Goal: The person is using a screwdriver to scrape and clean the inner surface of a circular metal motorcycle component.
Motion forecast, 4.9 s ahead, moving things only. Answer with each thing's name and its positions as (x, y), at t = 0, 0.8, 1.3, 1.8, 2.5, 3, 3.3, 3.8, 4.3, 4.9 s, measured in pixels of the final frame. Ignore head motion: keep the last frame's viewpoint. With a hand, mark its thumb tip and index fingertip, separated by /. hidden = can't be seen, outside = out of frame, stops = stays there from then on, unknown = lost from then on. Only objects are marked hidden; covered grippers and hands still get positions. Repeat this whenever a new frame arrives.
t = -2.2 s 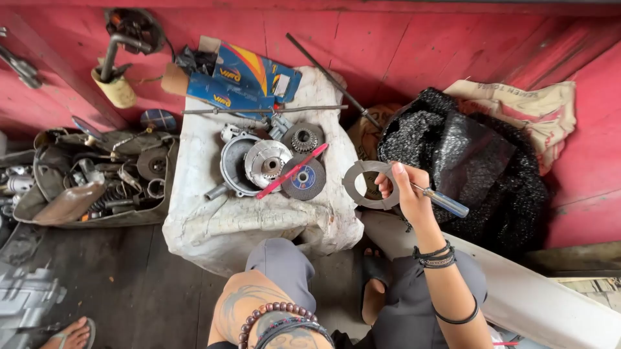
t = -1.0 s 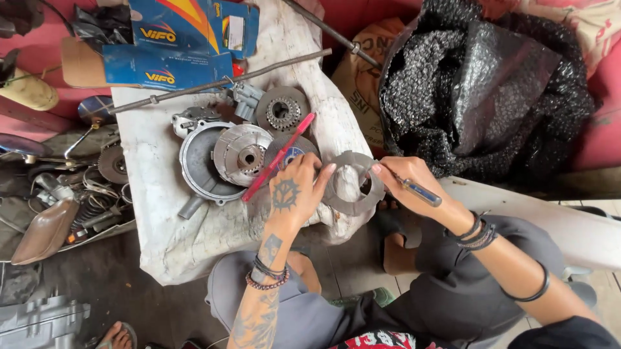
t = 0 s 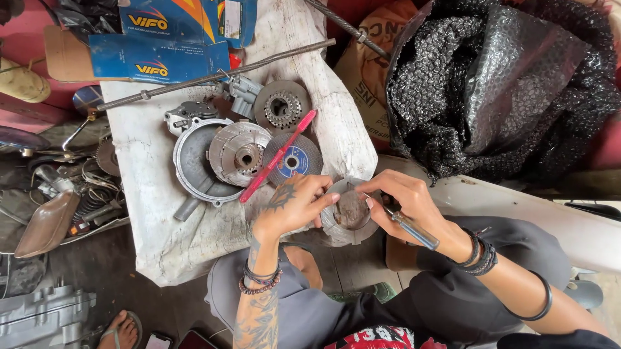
flat metal clutch ring: (350, 210) (347, 209) (346, 214) (352, 207) (355, 202) (357, 203) (352, 205) (349, 212) (351, 220) (346, 195)
blue-handled screwdriver: (401, 221) (408, 214) (401, 216) (381, 196) (368, 198) (373, 199) (367, 204) (369, 214) (363, 229) (364, 198)
left hand: (335, 199)/(325, 208) (334, 194)/(323, 193) (320, 270)/(314, 265) (312, 214)/(308, 203) (307, 227)/(297, 217) (370, 224)/(357, 210) (382, 220)/(366, 203) (377, 210)/(373, 205) (371, 165)/(365, 161) (399, 219)/(390, 215)
right hand: (373, 196)/(359, 192) (375, 191)/(364, 195) (366, 193)/(362, 183) (354, 191)/(360, 171) (351, 188)/(354, 162) (352, 188)/(354, 166) (348, 187)/(350, 166) (346, 188)/(347, 172) (355, 199)/(357, 184) (347, 174)/(348, 156)

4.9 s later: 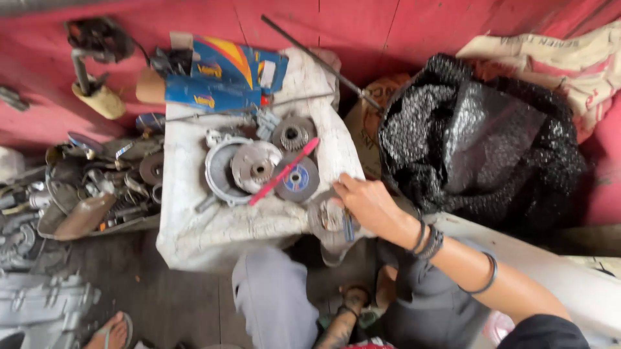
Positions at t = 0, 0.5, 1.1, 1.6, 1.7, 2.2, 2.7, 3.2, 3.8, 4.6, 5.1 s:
flat metal clutch ring: (333, 215) (334, 218) (329, 223) (331, 228) (331, 226) (334, 227) stops
blue-handled screwdriver: (347, 219) (387, 194) (365, 232) (370, 230) (372, 234) (379, 221) (383, 219) (380, 215) (373, 212) (378, 211) (378, 219)
left hand: (390, 258)/(383, 255) (385, 277)/(376, 279) (319, 206)/(311, 206) (327, 212)/(317, 216) (328, 211)/(317, 216) (330, 214)/(324, 217) stops
right hand: (335, 197)/(337, 184) (362, 180)/(353, 168) (342, 212)/(338, 212) (343, 211)/(340, 215) (342, 213)/(340, 216) (351, 209)/(344, 209) (348, 212)/(349, 214) (347, 208)/(344, 214) (347, 205)/(341, 210) (347, 204)/(343, 210) (345, 211)/(344, 219)

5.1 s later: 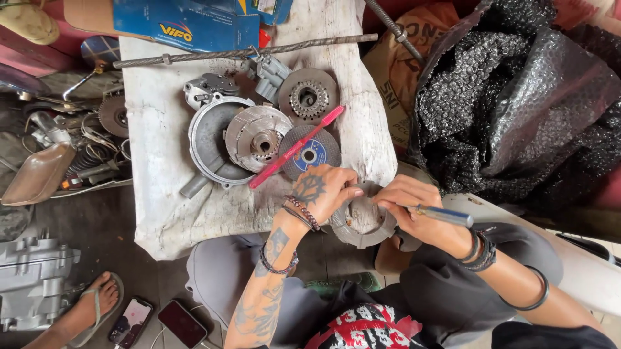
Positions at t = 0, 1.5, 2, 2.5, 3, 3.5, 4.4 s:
blue-handled screwdriver: (423, 210) (429, 201) (427, 200) (429, 193) (432, 191) (430, 193) (423, 191)
right hand: (379, 195)/(374, 203) (384, 182)/(377, 191) stops

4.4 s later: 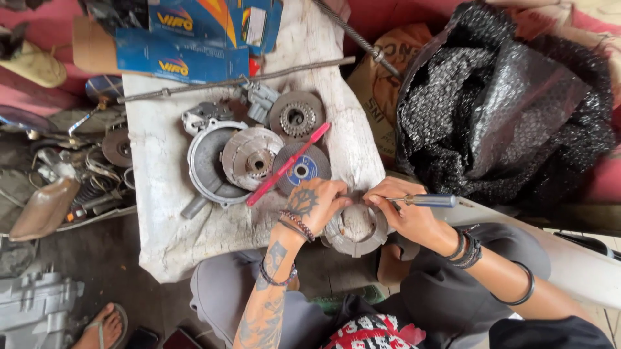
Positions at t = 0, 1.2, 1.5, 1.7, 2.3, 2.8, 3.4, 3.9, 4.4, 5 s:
blue-handled screwdriver: (411, 200) (392, 194) (392, 194) (393, 191) (389, 193) (390, 188) (389, 190) (390, 187) (403, 188) (323, 169)
left hand: (347, 202)/(339, 204) (340, 196)/(332, 198) (341, 197)/(330, 199) (340, 196)/(330, 198) (340, 197)/(330, 200) (339, 196)/(328, 198) (340, 196)/(329, 197) (340, 197)/(328, 199) (336, 191)/(325, 192) (302, 164)/(298, 161)
right hand: (371, 191)/(367, 202) (365, 199)/(361, 202) (364, 198)/(361, 201) (364, 195)/(360, 199) (364, 197)/(359, 200) (363, 194)/(358, 198) (364, 196)/(360, 201) (364, 197)/(360, 203) (370, 192)/(374, 195) (342, 191)/(361, 197)

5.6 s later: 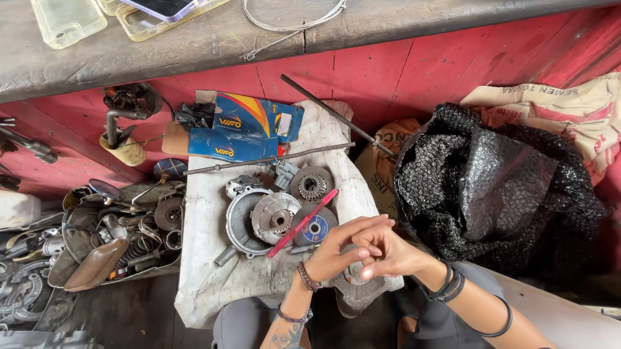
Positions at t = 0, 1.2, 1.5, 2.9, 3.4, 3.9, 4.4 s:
blue-handled screwdriver: (305, 248) (305, 248) (305, 248) hidden (303, 226) (337, 237) (383, 251)
left hand: (369, 252)/(385, 217) (373, 243)/(374, 236) (374, 235)/(375, 231) (315, 242)/(320, 224) (333, 248)/(322, 239) (310, 235)/(312, 235) (386, 243)/(376, 239)
right hand: (358, 274)/(378, 257) (349, 246)/(350, 222) (345, 234)/(349, 221) (419, 187)/(416, 173) (393, 203)/(388, 202) (393, 224)/(395, 193) (381, 249)/(374, 223)

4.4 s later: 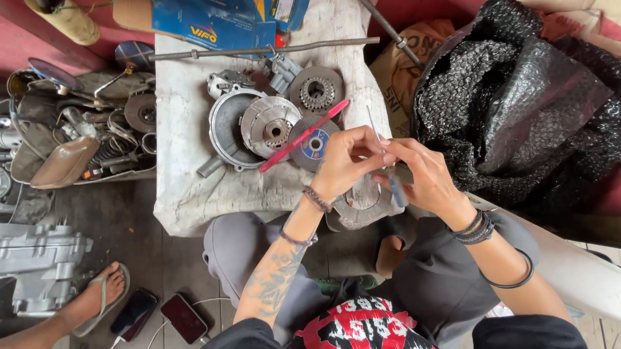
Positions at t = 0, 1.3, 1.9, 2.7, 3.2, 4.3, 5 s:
blue-handled screwdriver: (386, 168) (423, 192) (417, 198) (414, 193) (414, 185) (414, 176) (417, 191)
left hand: (391, 158)/(379, 153) (357, 168)/(344, 168) (355, 168)/(344, 170) (358, 171)/(344, 176) (359, 171)/(345, 175) (355, 167)/(340, 174) (356, 175)/(347, 169)
right hand: (384, 165)/(383, 134) (385, 173)/(379, 169) (379, 176)/(378, 170) (377, 173)/(373, 166) (374, 170)/(373, 164) (380, 168)/(376, 165) (375, 174)/(380, 171)

